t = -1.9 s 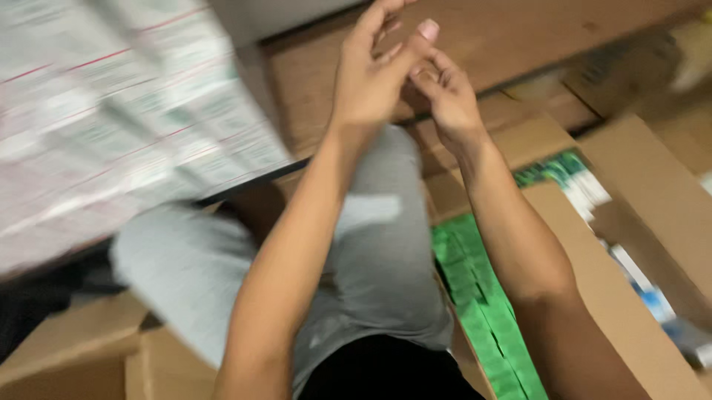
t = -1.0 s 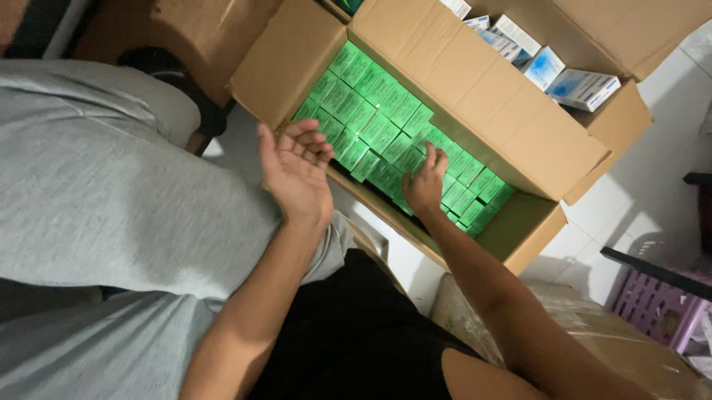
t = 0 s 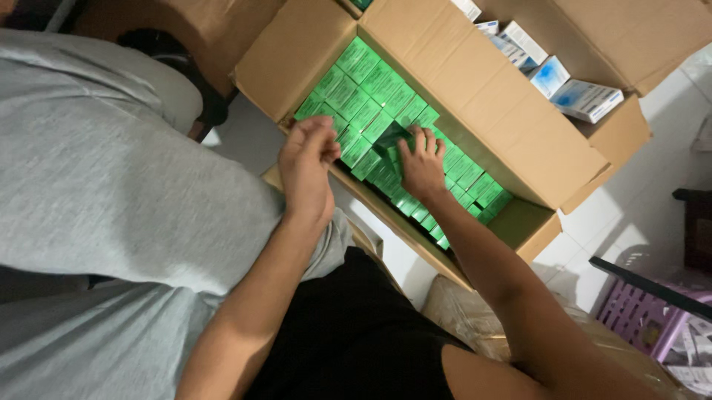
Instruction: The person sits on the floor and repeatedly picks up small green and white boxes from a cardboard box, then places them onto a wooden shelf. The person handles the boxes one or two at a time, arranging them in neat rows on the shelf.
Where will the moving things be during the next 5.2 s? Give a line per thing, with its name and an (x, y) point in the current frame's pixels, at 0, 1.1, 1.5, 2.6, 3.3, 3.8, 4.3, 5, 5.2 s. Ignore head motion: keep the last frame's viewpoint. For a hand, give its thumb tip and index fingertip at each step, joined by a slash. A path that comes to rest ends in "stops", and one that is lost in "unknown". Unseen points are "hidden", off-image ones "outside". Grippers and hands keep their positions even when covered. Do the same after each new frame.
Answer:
green Ceftriaxone box: (396, 137) (335, 126) (332, 137) (347, 111) (358, 124) (351, 119) (333, 103) stops
green Ceftriaxone box: (411, 147) (406, 107) (393, 124) (429, 95) (446, 105) (403, 102) (414, 80) (413, 102) (402, 107)
left hand: (323, 124)/(330, 122) (364, 130)/(340, 103) (351, 142)/(329, 112) (384, 154)/(315, 69) (382, 151)/(351, 98) (335, 110)/(367, 103) (342, 133)/(358, 108) (358, 145)/(348, 97) (370, 161)/(350, 89)
right hand: (406, 164)/(397, 138) (400, 142)/(414, 89) (399, 159)/(402, 98) (427, 131)/(441, 78) (433, 146)/(444, 94) (418, 128)/(397, 85) (430, 95)/(425, 60) (432, 114)/(433, 69) (423, 115)/(421, 77)

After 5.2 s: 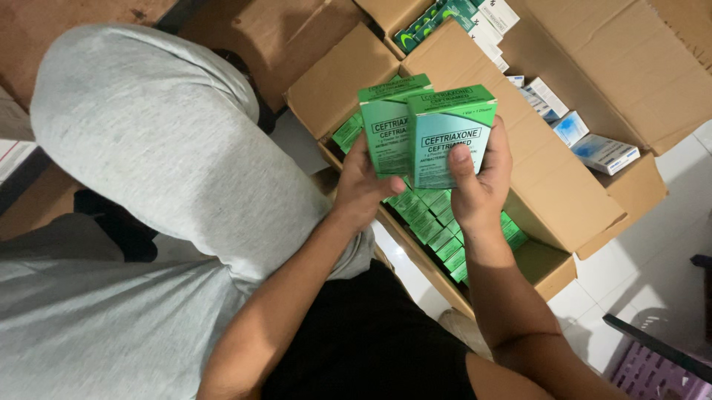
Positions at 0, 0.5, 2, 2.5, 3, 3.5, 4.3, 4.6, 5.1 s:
green Ceftriaxone box: (388, 126) (403, 125) outside outside outside outside hidden hidden hidden
green Ceftriaxone box: (451, 138) (449, 155) outside outside outside outside hidden hidden hidden
left hand: (407, 184)/(393, 120) (426, 202)/(398, 124) outside outside outside outside (328, 141)/(361, 132) (319, 137)/(353, 131) (323, 132)/(350, 126)
right hand: (462, 148)/(461, 117) (470, 170)/(476, 126) outside outside outside outside (417, 201)/(406, 170) (407, 193)/(388, 166) (400, 190)/(391, 173)

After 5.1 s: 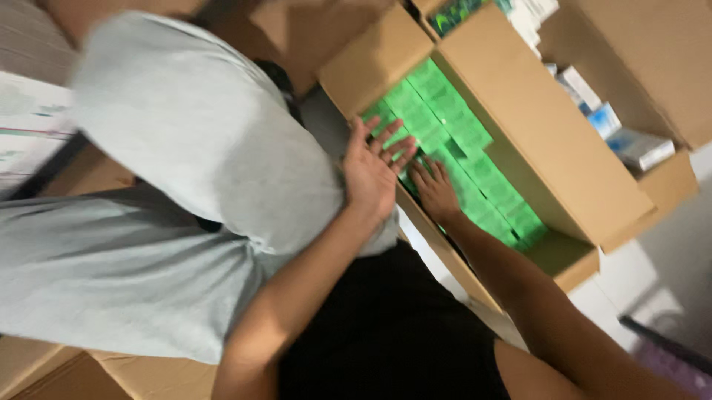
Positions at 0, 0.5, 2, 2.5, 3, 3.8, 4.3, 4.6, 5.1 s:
green Ceftriaxone box: (423, 170) (421, 171) (409, 132) (389, 114) (414, 108) (443, 111) (432, 105) (431, 106) (443, 111)
green Ceftriaxone box: (434, 182) (430, 187) (476, 149) (498, 147) (485, 137) (481, 149) (458, 152) (456, 151) (459, 167)
left hand: (355, 125)/(379, 121) (406, 131)/(392, 107) (414, 141)/(406, 112) (391, 117)/(384, 101) (403, 121)/(396, 100) (449, 176)/(434, 104) (451, 179)/(411, 101) (452, 178)/(413, 102) (454, 190)/(430, 104)
right hand: (420, 188)/(411, 170) (443, 194)/(426, 151) (504, 127)/(477, 76) (527, 120)/(493, 51) (521, 102)/(533, 69) (546, 103)/(529, 81) (493, 132)/(506, 93) (487, 134)/(498, 78) (489, 144)/(493, 82)

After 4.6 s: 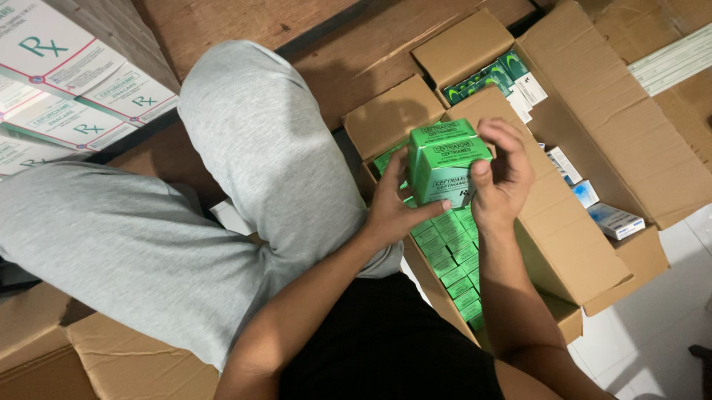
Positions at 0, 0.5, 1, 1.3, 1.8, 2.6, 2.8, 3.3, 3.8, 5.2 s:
green Ceftriaxone box: (437, 142) (446, 145) (449, 143) (455, 140) (449, 139) (440, 132) (437, 133) (426, 139) (425, 133) (406, 159)
green Ceftriaxone box: (455, 172) (458, 181) (458, 183) (458, 178) (452, 176) (439, 172) (442, 167) (438, 167) (435, 164) (500, 138)
left hand: (448, 206)/(419, 146) (450, 214)/(433, 148) (449, 212)/(424, 143) (450, 209)/(428, 144) (446, 202)/(425, 149) (439, 192)/(420, 150) (442, 195)/(415, 146) (437, 189)/(402, 141) (438, 191)/(407, 143) (416, 179)/(415, 159)
right hand: (477, 165)/(485, 130) (479, 171)/(481, 131) (474, 176)/(467, 149) (474, 184)/(473, 152) (472, 191)/(486, 142) (473, 172)/(483, 127) (470, 167)/(471, 133) (467, 178)/(474, 141) (455, 175)/(475, 137) (528, 139)/(533, 114)

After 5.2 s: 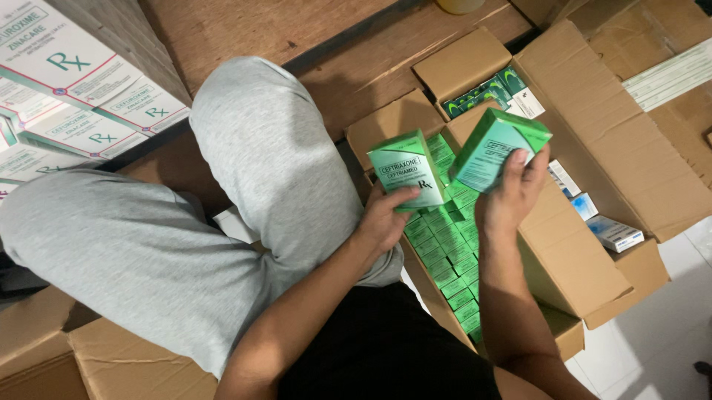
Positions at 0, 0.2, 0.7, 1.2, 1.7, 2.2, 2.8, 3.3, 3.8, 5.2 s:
green Ceftriaxone box: (406, 171) (415, 174) (408, 168) (405, 168) (409, 169) (409, 170) (418, 175) (416, 176) (417, 175) (159, 108)
green Ceftriaxone box: (497, 152) (476, 161) (465, 163) (461, 168) (465, 171) (459, 174) (458, 180) (458, 179) (462, 180) outside
left hand: (415, 190)/(415, 171) (428, 196)/(413, 165) (422, 185)/(417, 170) (430, 194)/(416, 169) (434, 199)/(421, 170) (434, 198)/(419, 173) (436, 204)/(419, 171) (433, 205)/(418, 169) (435, 207)/(420, 170) (244, 122)/(181, 93)
right hand: (524, 153)/(529, 130) (485, 153)/(489, 133) (441, 201)/(474, 123) (439, 213)/(488, 120) (439, 217)/(490, 128) (437, 215)/(475, 129) (429, 225)/(447, 144) (432, 219)/(446, 147) (428, 212)/(468, 148) outside

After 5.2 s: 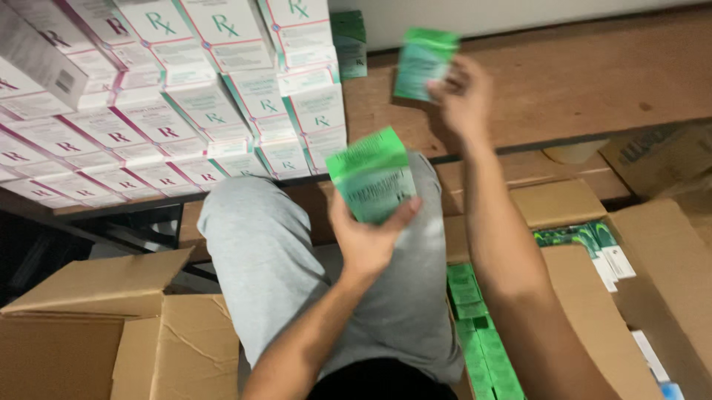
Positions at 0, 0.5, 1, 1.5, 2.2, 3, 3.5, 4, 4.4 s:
green Ceftriaxone box: (373, 178) (347, 195) (416, 113) (361, 71) (368, 97) hidden hidden hidden hidden
green Ceftriaxone box: (425, 67) (364, 53) (360, 66) (360, 66) (360, 66) hidden hidden hidden hidden
pair of green Ceftriaxone boxes: hidden hidden hidden hidden hidden (482, 308) (479, 299) (510, 290) (563, 283)
left hand: (416, 201)/(382, 171) (393, 222)/(377, 202) (411, 138)/(384, 102) (439, 164)/(413, 95) (523, 269)/(522, 261) (477, 254)/(472, 251) (478, 252)/(473, 248) (479, 251)/(476, 247) (535, 277)/(536, 267)
right hand: (429, 85)/(441, 60) (366, 65)/(381, 47) (424, 140)/(420, 90) (371, 85)/(388, 58) (557, 265)/(555, 252) (483, 318)/(476, 291) (476, 309)/(473, 290) (510, 314)/(528, 277) (591, 312)/(608, 263)

